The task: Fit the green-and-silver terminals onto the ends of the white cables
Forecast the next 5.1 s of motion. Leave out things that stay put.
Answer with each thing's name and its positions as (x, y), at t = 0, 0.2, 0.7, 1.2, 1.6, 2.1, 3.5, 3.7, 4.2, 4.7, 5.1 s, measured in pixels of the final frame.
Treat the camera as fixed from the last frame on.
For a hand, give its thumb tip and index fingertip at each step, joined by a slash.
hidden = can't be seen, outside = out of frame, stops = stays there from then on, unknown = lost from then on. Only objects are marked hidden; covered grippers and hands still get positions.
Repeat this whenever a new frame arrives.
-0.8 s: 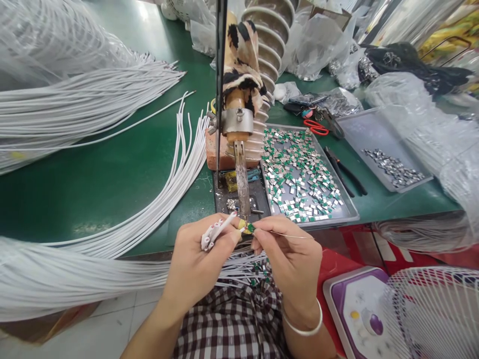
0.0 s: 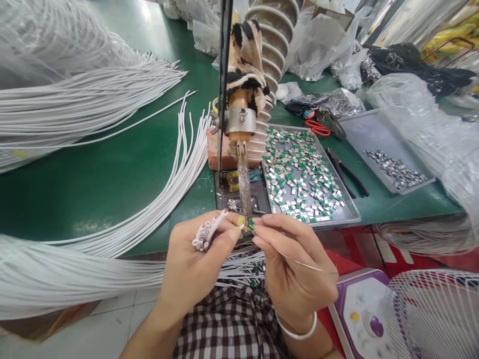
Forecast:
bunch of white cables: (207, 232) (203, 237) (205, 234) (205, 237) (209, 233) (207, 238) (206, 237) (206, 234) (178, 242) (174, 248) (200, 241)
green-and-silver terminal: (251, 225) (250, 233) (251, 226) (251, 231) (249, 227) (252, 228) (245, 224) (244, 222) (223, 224) (222, 228) (238, 223)
thin solder wire: (296, 261) (298, 258) (296, 260) (293, 257) (290, 261) (296, 244) (306, 252) (297, 256) (279, 223) (305, 251) (286, 232)
small blue-handled metal tool: (259, 211) (259, 211) (259, 211) (259, 211) (259, 211) (259, 211) (259, 211) (259, 211) (251, 210) (256, 224) (256, 209)
left hand: (232, 227)/(237, 250) (230, 231)/(234, 253) (232, 227)/(237, 249) (231, 230)/(235, 251) (232, 227)/(240, 248) (235, 231)/(241, 246) (235, 232)/(237, 248) (236, 229)/(237, 245) (214, 232)/(214, 247) (213, 237)/(212, 255) (229, 233)/(230, 249)
right hand: (264, 235)/(255, 231) (264, 238)/(255, 234) (260, 235)/(254, 228) (263, 237)/(257, 231) (257, 235)/(252, 226) (267, 233)/(255, 239) (276, 239)/(263, 228) (268, 241)/(262, 232) (251, 208)/(245, 214) (265, 219)/(260, 223) (262, 215)/(250, 213)

